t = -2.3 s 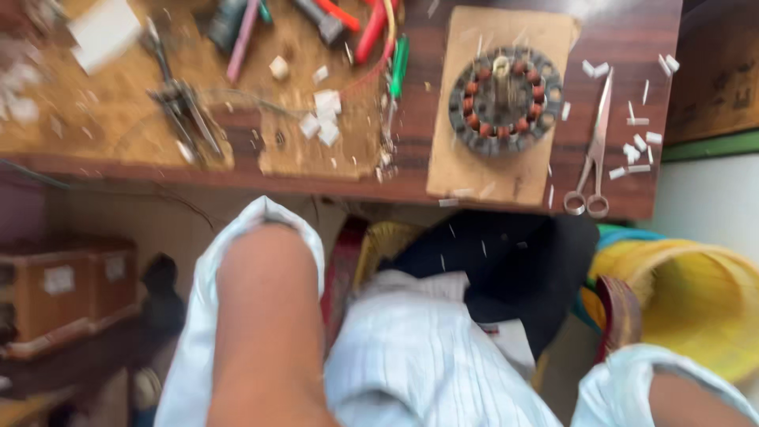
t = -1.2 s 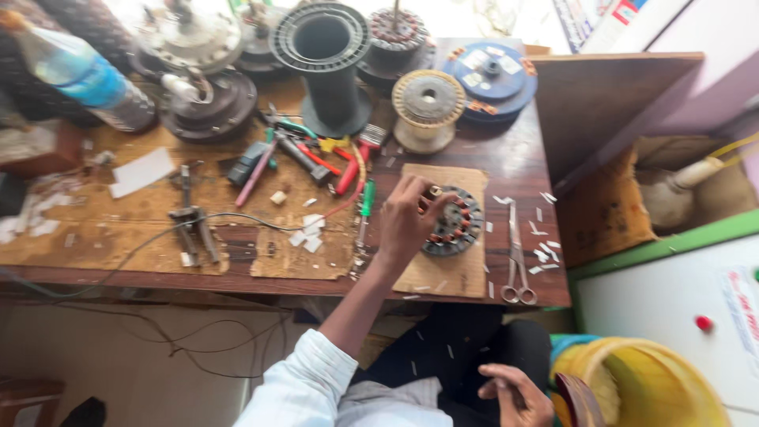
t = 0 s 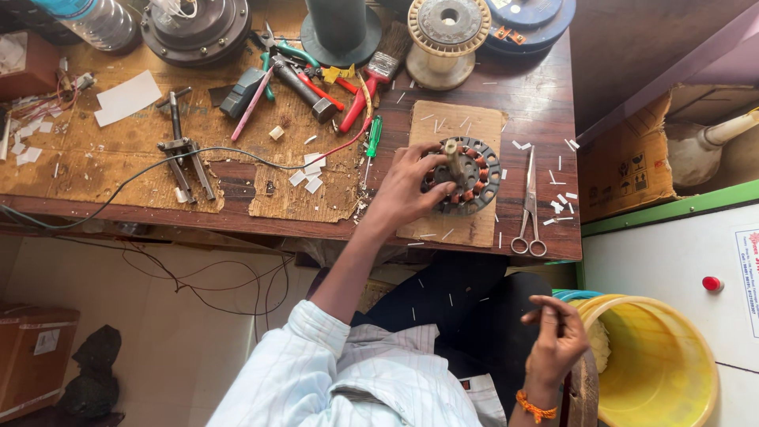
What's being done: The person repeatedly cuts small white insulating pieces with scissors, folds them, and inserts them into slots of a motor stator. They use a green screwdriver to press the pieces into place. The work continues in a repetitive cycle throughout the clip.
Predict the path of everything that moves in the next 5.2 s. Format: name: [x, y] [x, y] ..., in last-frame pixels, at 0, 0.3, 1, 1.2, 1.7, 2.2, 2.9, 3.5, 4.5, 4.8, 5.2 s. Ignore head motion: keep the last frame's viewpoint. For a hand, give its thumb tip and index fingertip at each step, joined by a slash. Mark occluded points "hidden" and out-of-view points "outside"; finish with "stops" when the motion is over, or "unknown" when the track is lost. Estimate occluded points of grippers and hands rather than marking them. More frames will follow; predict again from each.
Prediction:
left hand: [451, 186]/[447, 157] [446, 178]/[443, 173] [442, 182]/[434, 167] [453, 182]/[445, 170] [450, 200]/[445, 193] [454, 200]/[449, 192] [447, 254]/[453, 228] [446, 236]/[449, 217] [403, 207]/[393, 197] [461, 273]/[462, 250] [461, 251]/[460, 243]
right hand: [548, 303]/[543, 297] [518, 304]/[511, 299] [512, 303]/[505, 298] [506, 305]/[499, 299] [518, 292]/[510, 287] [451, 204]/[457, 193] [482, 246]/[471, 247] [461, 255]/[461, 249] [502, 264]/[493, 261] [482, 261]/[477, 262] [467, 254]/[469, 253]

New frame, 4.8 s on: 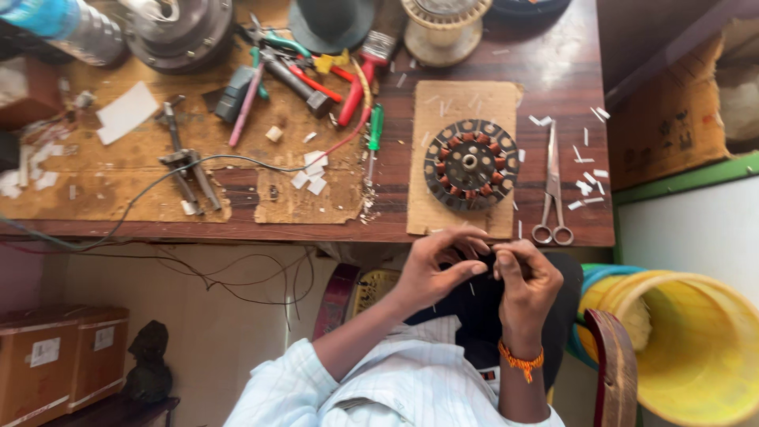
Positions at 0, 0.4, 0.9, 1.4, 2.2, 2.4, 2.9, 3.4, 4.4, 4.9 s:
left hand: [479, 266]/[479, 241] [478, 242]/[477, 233] [484, 235]/[484, 223] [469, 227]/[487, 197] [488, 211]/[499, 172] [489, 216]/[502, 176] [490, 221]/[497, 194] [488, 225]/[500, 197] [487, 220]/[493, 202] [489, 217]/[490, 204]
right hand: [502, 251]/[497, 251] [486, 243]/[488, 241] [502, 245]/[502, 244] [515, 270]/[512, 265] [535, 220]/[529, 230] [524, 215]/[514, 225] [515, 211]/[509, 229] [523, 213]/[515, 226] [517, 207]/[508, 221] [515, 239]/[524, 223]

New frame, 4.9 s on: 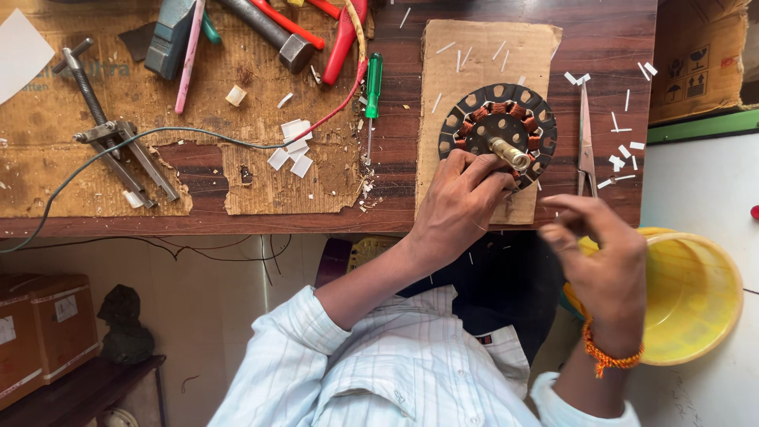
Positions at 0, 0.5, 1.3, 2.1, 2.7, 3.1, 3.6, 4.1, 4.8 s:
round motor stator with copper coils: [498, 136] [495, 135] [489, 129] [489, 120] stops
left hand: [505, 194]/[509, 180] [499, 187]/[504, 177] [488, 175]/[496, 166] [489, 168]/[496, 161] [493, 173]/[498, 163] [496, 170]/[499, 163] [498, 170]/[503, 159] [492, 174]/[497, 164] [493, 171]/[499, 165]
right hand: [536, 223]/[545, 202] [542, 209]/[528, 219] [508, 219]/[507, 196] [509, 195]/[523, 173] [491, 217]/[486, 174] [488, 211]/[482, 177] [508, 181]/[507, 142] [514, 165]/[518, 127] [535, 177]/[538, 142]

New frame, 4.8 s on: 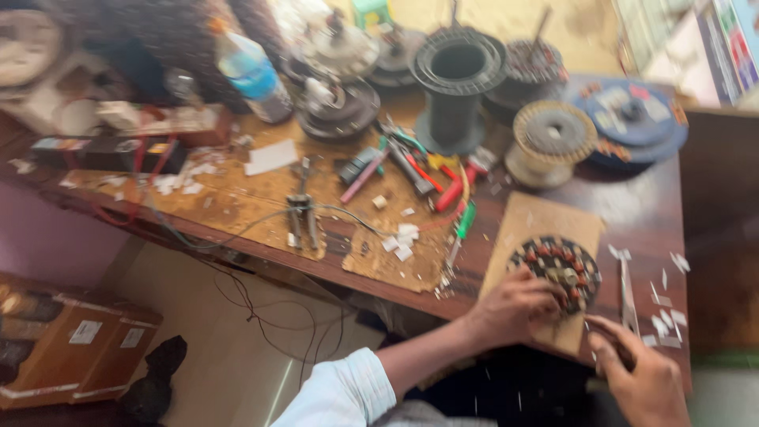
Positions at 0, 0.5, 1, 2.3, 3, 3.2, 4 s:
left hand: [551, 318]/[557, 313] [550, 327]/[554, 320] [551, 328]/[554, 323] [558, 301]/[562, 289] [562, 334]/[560, 322] [548, 316]/[544, 308] [578, 367]/[586, 345]
right hand: [592, 342]/[596, 314] [589, 345]/[597, 331] [580, 357]/[586, 357] [592, 353]/[583, 346] [642, 398]/[618, 386] [654, 397]/[633, 382] [595, 373]/[593, 363]

